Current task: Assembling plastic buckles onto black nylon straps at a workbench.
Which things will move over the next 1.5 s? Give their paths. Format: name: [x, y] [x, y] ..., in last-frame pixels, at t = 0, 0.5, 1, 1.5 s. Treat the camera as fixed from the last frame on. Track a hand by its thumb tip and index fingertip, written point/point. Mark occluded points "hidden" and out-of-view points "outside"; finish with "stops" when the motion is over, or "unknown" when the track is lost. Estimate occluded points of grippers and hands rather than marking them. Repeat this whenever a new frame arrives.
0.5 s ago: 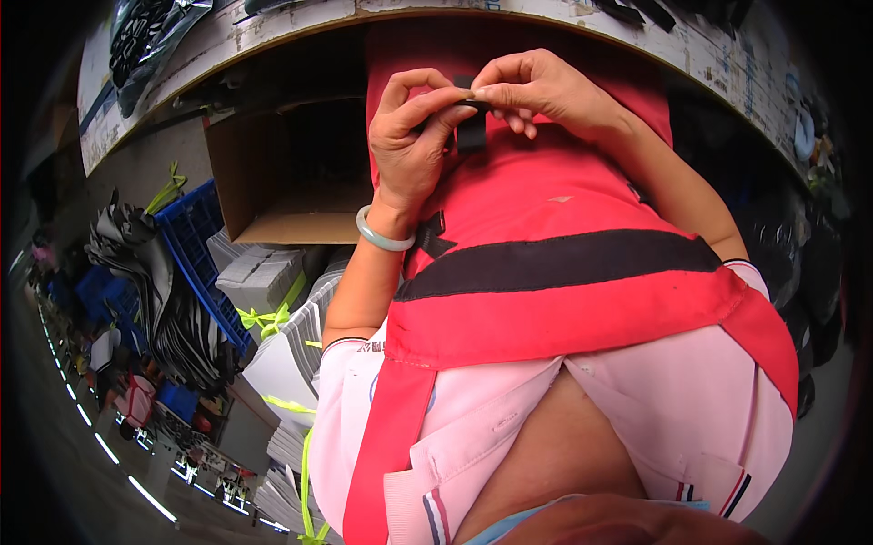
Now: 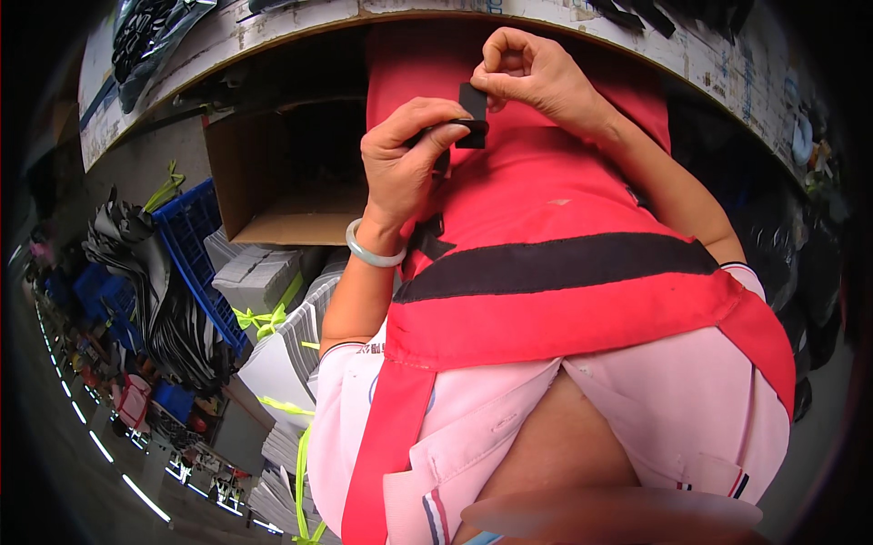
black plastic buckles: hidden [282, 199] [436, 82] [432, 77]
left hand: [457, 130]/[461, 119] [264, 183]/[271, 169] [435, 73]/[443, 62] [434, 72]/[444, 72]
right hand: [477, 79]/[488, 75] outside outside outside

